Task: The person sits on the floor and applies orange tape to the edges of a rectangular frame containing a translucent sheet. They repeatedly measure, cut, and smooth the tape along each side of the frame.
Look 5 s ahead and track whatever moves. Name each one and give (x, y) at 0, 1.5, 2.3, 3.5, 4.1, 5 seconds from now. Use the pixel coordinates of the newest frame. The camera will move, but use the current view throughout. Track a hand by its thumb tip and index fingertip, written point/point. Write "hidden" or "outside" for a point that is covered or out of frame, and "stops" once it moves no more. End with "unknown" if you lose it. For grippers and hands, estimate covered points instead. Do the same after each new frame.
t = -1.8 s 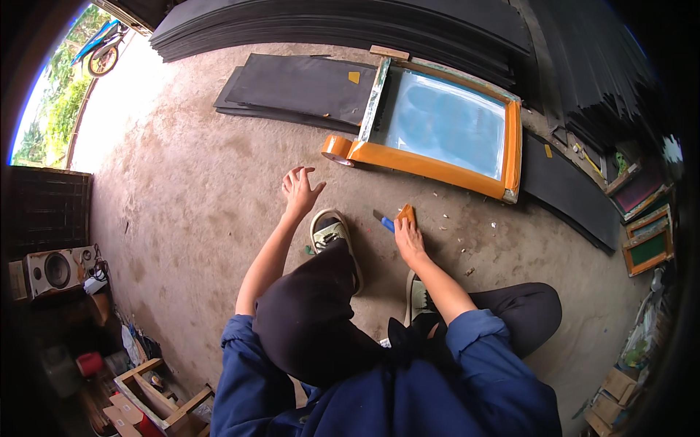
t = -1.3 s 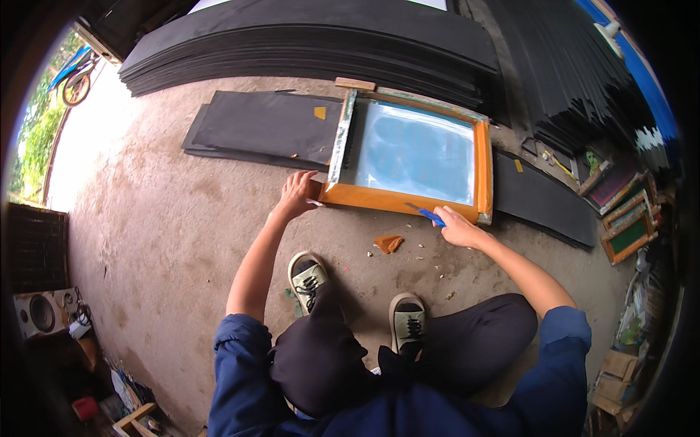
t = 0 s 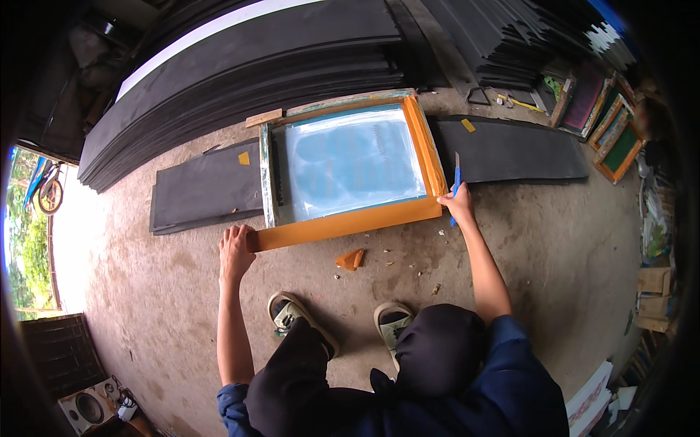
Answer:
roll of orange-brown tape: (249, 240) (264, 240) (267, 242) stops
blue utility knife: (456, 186) (462, 192) (460, 193) (302, 257) (298, 260) (291, 263)
left hand: (249, 254)/(250, 231) (273, 232)/(261, 234) (285, 234)/(273, 231) (282, 230)/(273, 227) stops
right hand: (437, 198)/(452, 189) (444, 196)/(458, 183) (444, 198)/(456, 185) (295, 248)/(304, 245) (291, 252)/(301, 249) (284, 250)/(295, 247)

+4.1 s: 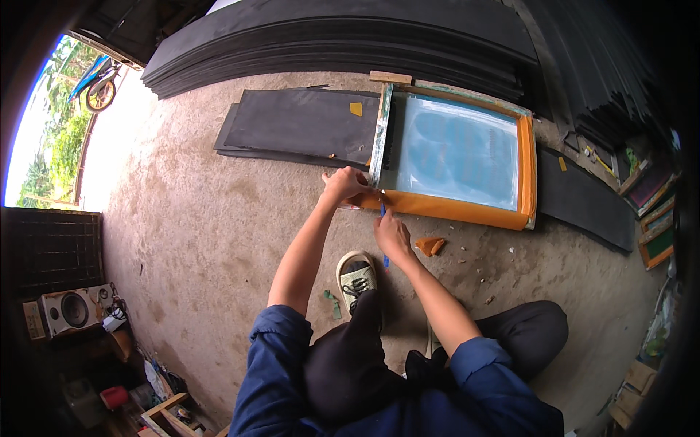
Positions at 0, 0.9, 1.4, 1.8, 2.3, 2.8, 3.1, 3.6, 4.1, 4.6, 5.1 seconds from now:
roll of orange-brown tape: (354, 199) (356, 198) (357, 200) (359, 198) (356, 199) (354, 202) (328, 194) (335, 204) stops
blue utility knife: (384, 227) (377, 227) (376, 231) (379, 263) (397, 180) (395, 180) (392, 179) (387, 238) (398, 247) stops
left hand: (375, 192)/(361, 186) (373, 191)/(364, 184) (373, 191)/(364, 185) (375, 190)/(365, 183) (377, 191)/(361, 186) (365, 196)/(350, 190) (336, 202)/(325, 196) (346, 227)/(341, 216) (344, 196)/(339, 189) (363, 198)/(359, 183) (377, 190)/(377, 180)
right hand: (379, 217)/(387, 217) (373, 212)/(382, 213) (371, 215)/(380, 217) (373, 249)/(382, 251) (384, 193)/(401, 185) (380, 195)/(398, 186) (384, 188)/(397, 183) (392, 251)/(397, 237) (526, 198)/(530, 187) (511, 214)/(520, 202) (522, 217)/(525, 215)

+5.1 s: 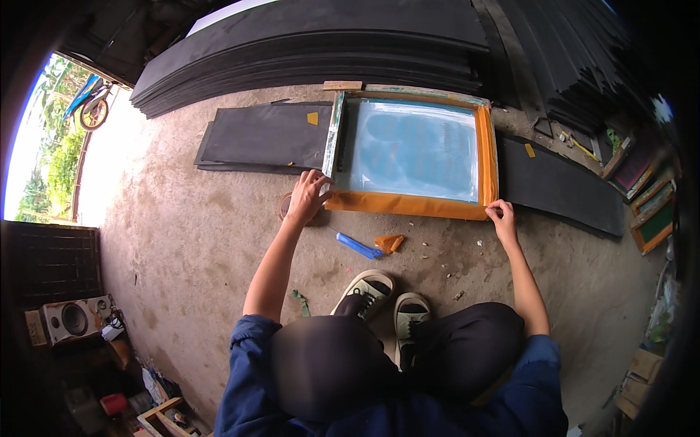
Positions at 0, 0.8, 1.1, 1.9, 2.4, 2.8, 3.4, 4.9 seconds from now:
strip of orange tape: (407, 204) (426, 183) (425, 169) (414, 195) (407, 215) (406, 203) stops
left hand: (331, 193)/(331, 184) (303, 171)/(303, 158) (277, 160)/(275, 153) (321, 177)/(316, 172) (323, 201)/(318, 201) (329, 188)/(324, 188) (333, 193)/(331, 189) (337, 198)/(334, 192)
right hand: (487, 209)/(490, 207) (549, 191)/(552, 192) (573, 180)/(574, 182) (509, 194)/(511, 195) (493, 219)/(496, 218) (488, 205)/(491, 205) stops

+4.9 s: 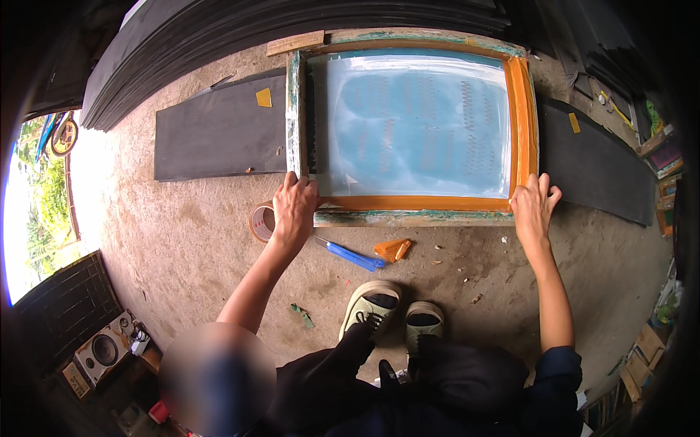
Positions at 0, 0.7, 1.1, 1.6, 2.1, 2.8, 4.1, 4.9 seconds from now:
strip of orange tape: (413, 203) (418, 201) (443, 202) (442, 209) (440, 202) (438, 208) (429, 202) (402, 202)
left hand: (318, 201)/(312, 195) (303, 188)/(304, 177) (405, 197)/(437, 198) (483, 207)/(509, 209) (397, 191)/(430, 207) (482, 199)/(505, 210) (359, 177)/(397, 170) (299, 193)/(298, 179)
right hand: (518, 200)/(521, 203) (521, 187)/(521, 175) (534, 202)/(538, 184) (531, 201)/(531, 181) (533, 201)/(532, 183) (533, 199)/(532, 181) (518, 189)/(526, 174) (397, 205)/(406, 174)

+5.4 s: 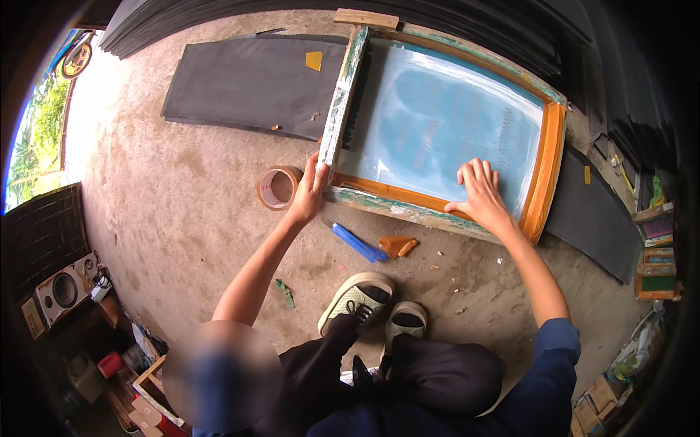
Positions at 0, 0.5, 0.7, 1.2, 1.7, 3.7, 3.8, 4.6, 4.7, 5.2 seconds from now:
strip of orange tape: (421, 201) (434, 202) (421, 197) (429, 200) (429, 202) (431, 201) (430, 202) (430, 205) (430, 203) (442, 209)
wooden screen-printing frame with blue mesh: (446, 127) (446, 127) (446, 127) (446, 127) (446, 127) (446, 127) (446, 127) (446, 127) (446, 127) (454, 140)
left hand: (324, 165)/(325, 151) (329, 162)/(330, 150) (328, 163)/(330, 150) (329, 163)/(331, 150) (331, 163)/(332, 151) (324, 160)/(328, 152) (324, 159)/(329, 153) (323, 159)/(326, 155) (322, 159)/(325, 156) (360, 178)/(356, 149)
right hand: (446, 211)/(464, 182) (367, 185)/(378, 149) (407, 197)/(422, 165) (353, 168)/(355, 136) (354, 171)/(358, 138) (410, 205)/(407, 199) (421, 208)/(418, 201) (401, 208)/(402, 199) (414, 213)/(417, 203) (508, 250)/(511, 235)

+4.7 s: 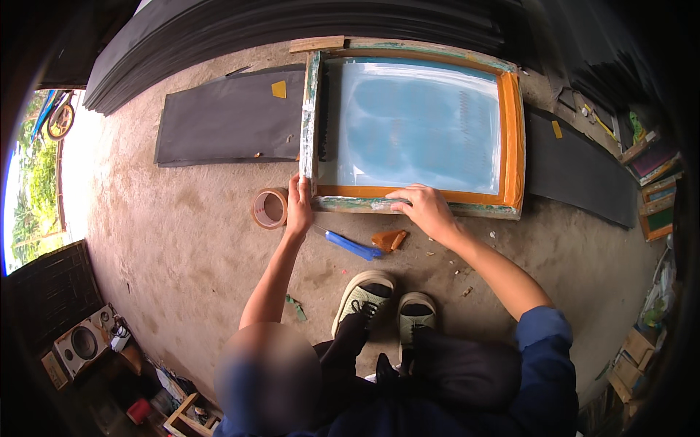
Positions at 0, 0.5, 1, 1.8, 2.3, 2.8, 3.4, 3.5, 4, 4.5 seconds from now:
strip of orange tape: (405, 193) (418, 196) (412, 194) (415, 202) (422, 201) (427, 205) (432, 202) (434, 203) (448, 198) (434, 191)
left hand: (301, 177)/(305, 174) (337, 186)/(327, 160) (444, 216)/(473, 192) (440, 203)/(467, 203) (387, 192)/(426, 199) (469, 202)/(497, 203) (469, 203)/(492, 206) (472, 204)/(494, 206) (461, 207)/(482, 202) (473, 209)/(489, 184)
right hand: (393, 205)/(394, 196) (493, 220)/(492, 204) (494, 221)/(491, 204) (513, 202)/(526, 186) (513, 201)/(526, 186) (513, 201)/(525, 185) (517, 203)/(523, 187) (517, 204)/(524, 187) (519, 202)/(527, 186) (520, 202)/(530, 185)

